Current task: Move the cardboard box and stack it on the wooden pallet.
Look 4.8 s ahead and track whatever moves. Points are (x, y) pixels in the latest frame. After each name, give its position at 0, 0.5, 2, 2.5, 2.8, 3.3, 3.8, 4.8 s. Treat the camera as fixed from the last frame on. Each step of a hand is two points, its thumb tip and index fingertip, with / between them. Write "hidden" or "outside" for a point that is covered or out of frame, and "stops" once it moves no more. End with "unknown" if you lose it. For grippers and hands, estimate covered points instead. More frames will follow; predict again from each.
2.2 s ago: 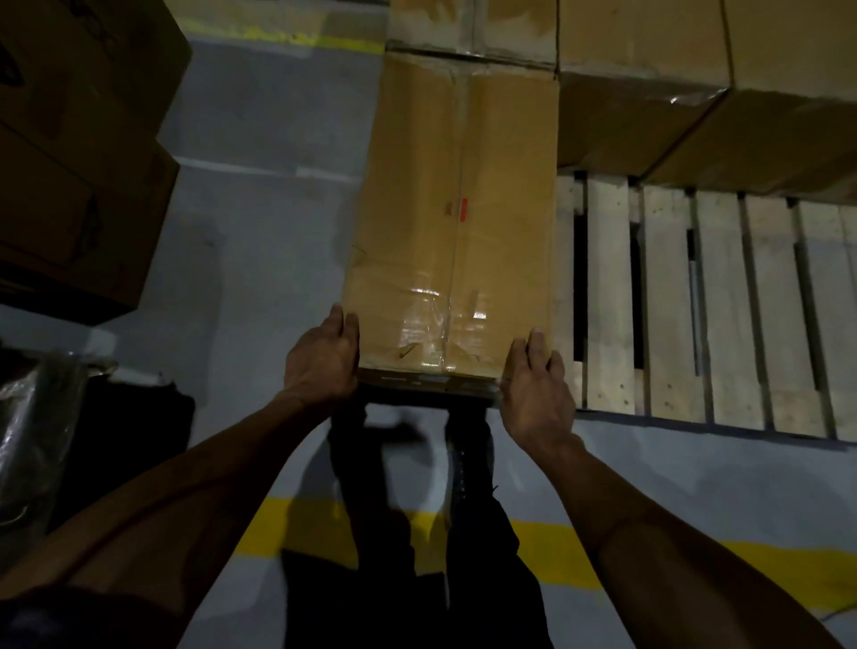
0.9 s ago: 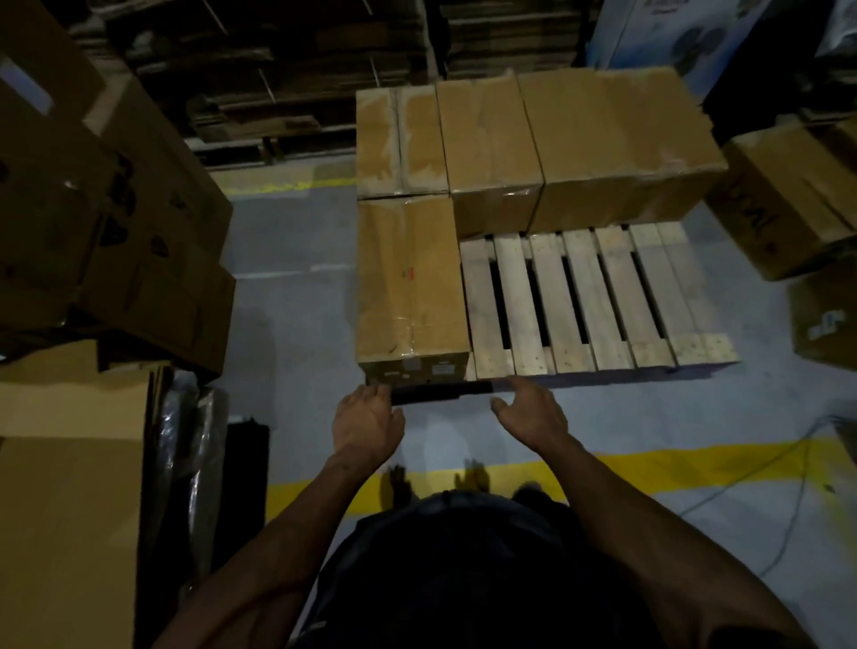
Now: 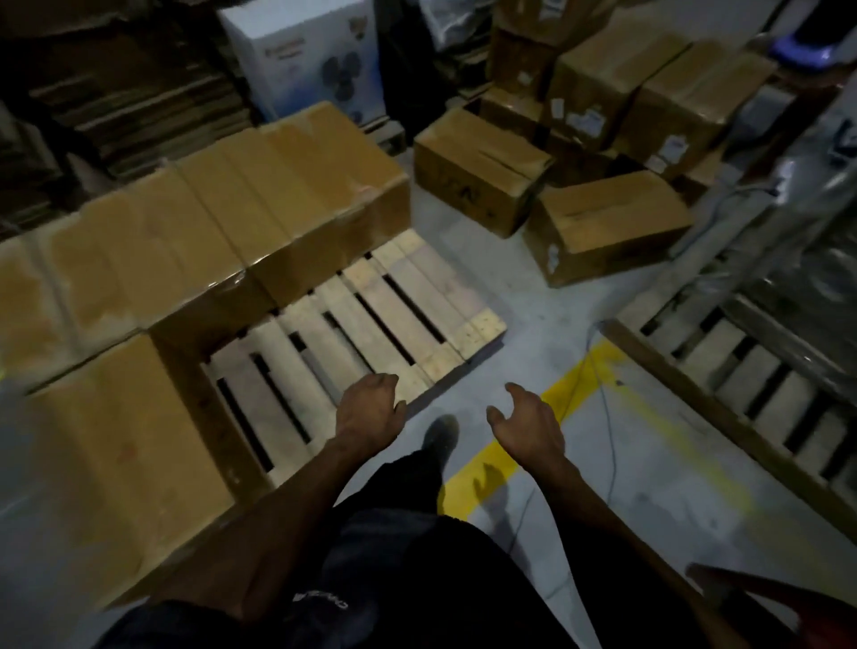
taped cardboard box with pale edges: (690, 104) (690, 104) (690, 104) (693, 93) (678, 114) (670, 123) (674, 121) (632, 169)
left hand: (399, 411)/(386, 405) (522, 249)/(514, 230) (669, 39)/(658, 37) (689, 48)/(670, 58) (666, 78)/(656, 92) (658, 90)/(633, 101) (663, 83)/(639, 90) (624, 146)/(617, 146)
right hand: (489, 405)/(510, 383) (601, 270)/(625, 265) (716, 47)/(722, 63) (728, 70)/(740, 83) (716, 87)/(723, 107) (711, 95)/(714, 120) (712, 111)/(722, 116) (678, 154)/(687, 170)

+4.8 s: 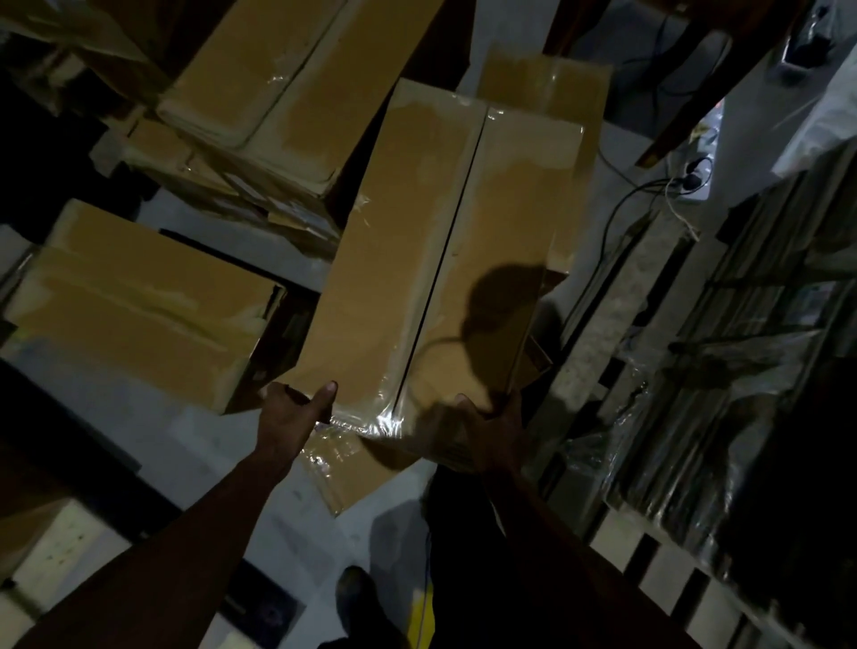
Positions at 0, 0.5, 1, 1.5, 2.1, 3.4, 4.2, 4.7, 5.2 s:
taped cardboard box with pale edges: (439, 268) (444, 265) (444, 306) outside hidden hidden hidden hidden outside
left hand: (333, 387)/(314, 400) (385, 292)/(343, 265) (381, 317)/(340, 296) (142, 647)/(82, 565) unknown
right hand: (451, 393)/(493, 379) (487, 277)/(543, 236) unknown

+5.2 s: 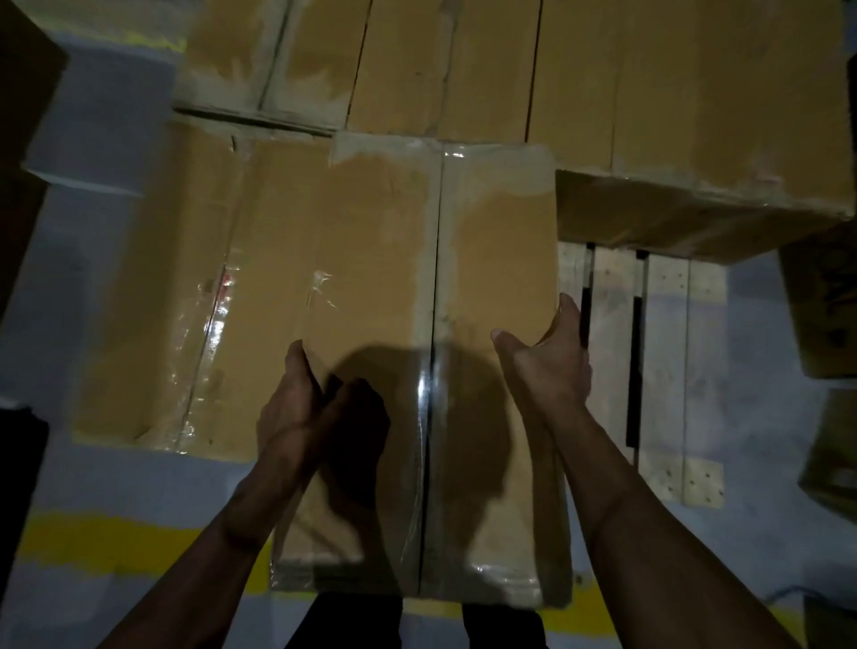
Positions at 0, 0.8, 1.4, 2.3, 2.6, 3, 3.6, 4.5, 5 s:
taped cardboard box with pale edges: (431, 355) (420, 319) (427, 313) (419, 315) (418, 313) (424, 307) (420, 305) (414, 298) (416, 305)
left hand: (362, 380)/(308, 340) (355, 336)/(303, 298) (360, 332)/(316, 296) (352, 375)/(304, 324) (346, 376)/(306, 327) (360, 363)/(304, 318) (337, 433)/(305, 367) (285, 458)/(290, 405) (303, 524)/(291, 465)
right hand: (498, 326)/(559, 295) (465, 307)/(518, 285) (459, 309)/(515, 284) (460, 358)/(508, 346) (457, 359)/(508, 345) (461, 350)/(505, 338) (418, 442)/(477, 396) (415, 483)/(453, 418) (436, 554)/(462, 508)

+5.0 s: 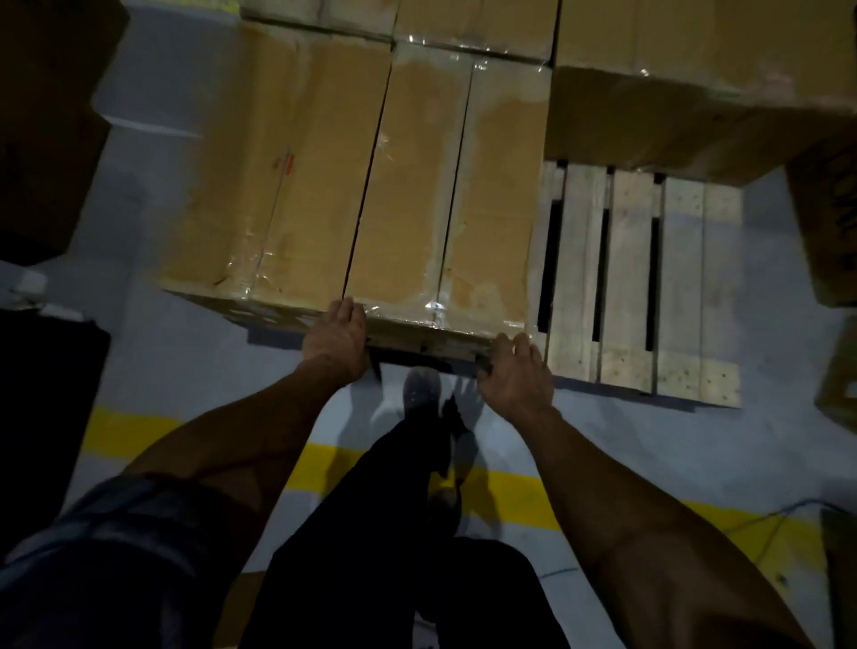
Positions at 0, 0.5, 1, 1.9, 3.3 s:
left hand: (364, 346)/(354, 299) (432, 440)/(407, 411) (638, 456)/(609, 395) outside outside
right hand: (480, 370)/(501, 340) (568, 523)/(613, 476) (795, 614)/outside outside outside

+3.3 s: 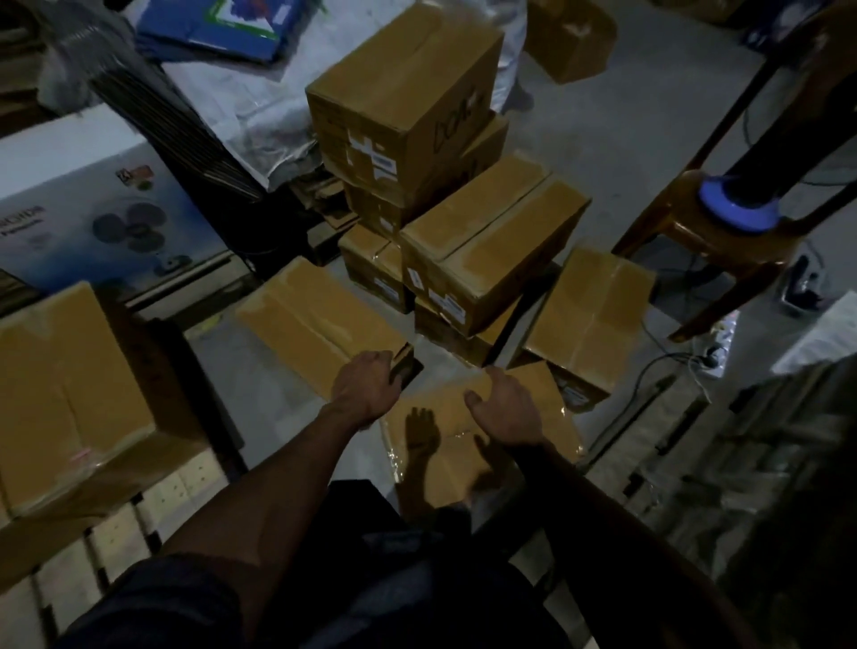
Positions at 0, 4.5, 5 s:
taped cardboard box with white labels: (491, 238) (386, 365) (204, 533)
left hand: (399, 374)/(386, 354) (324, 371)/(265, 315) outside
right hand: (467, 391)/(490, 368) (405, 386)/(480, 345) (232, 575)/(312, 457)

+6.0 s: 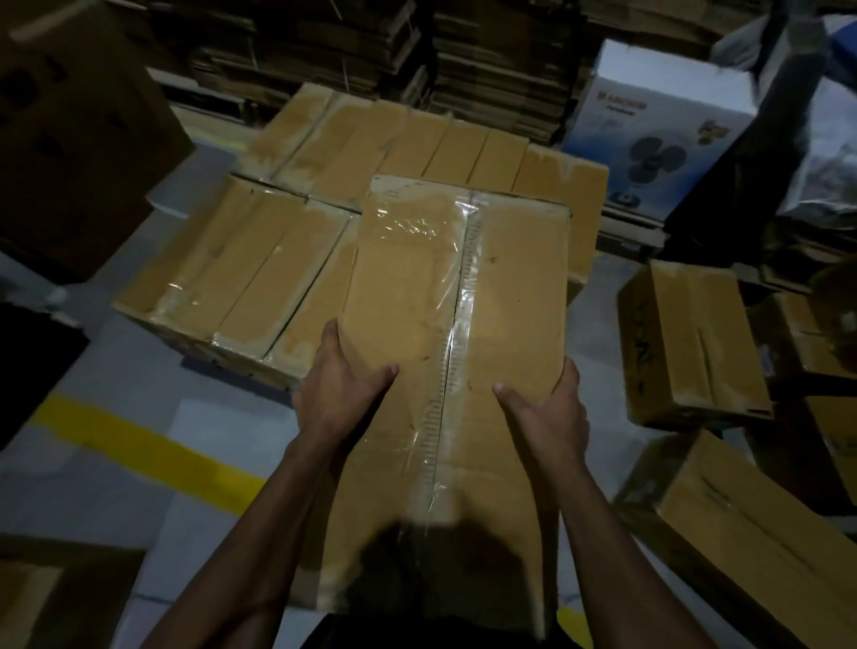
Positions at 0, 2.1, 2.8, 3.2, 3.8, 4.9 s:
taped cardboard box with white labels: (449, 395) (404, 319) (408, 312) (409, 310) (405, 312) (397, 314)
left hand: (401, 361)/(338, 320) (380, 307)/(360, 290) (388, 302)/(362, 286) (388, 302)/(363, 281) (365, 326)/(355, 298) (319, 376)/(329, 354)
right hand: (495, 380)/(560, 355) (431, 329)/(461, 332) (429, 313)/(466, 320) (425, 314)/(463, 321) (422, 360)/(451, 347) (401, 425)/(425, 402)

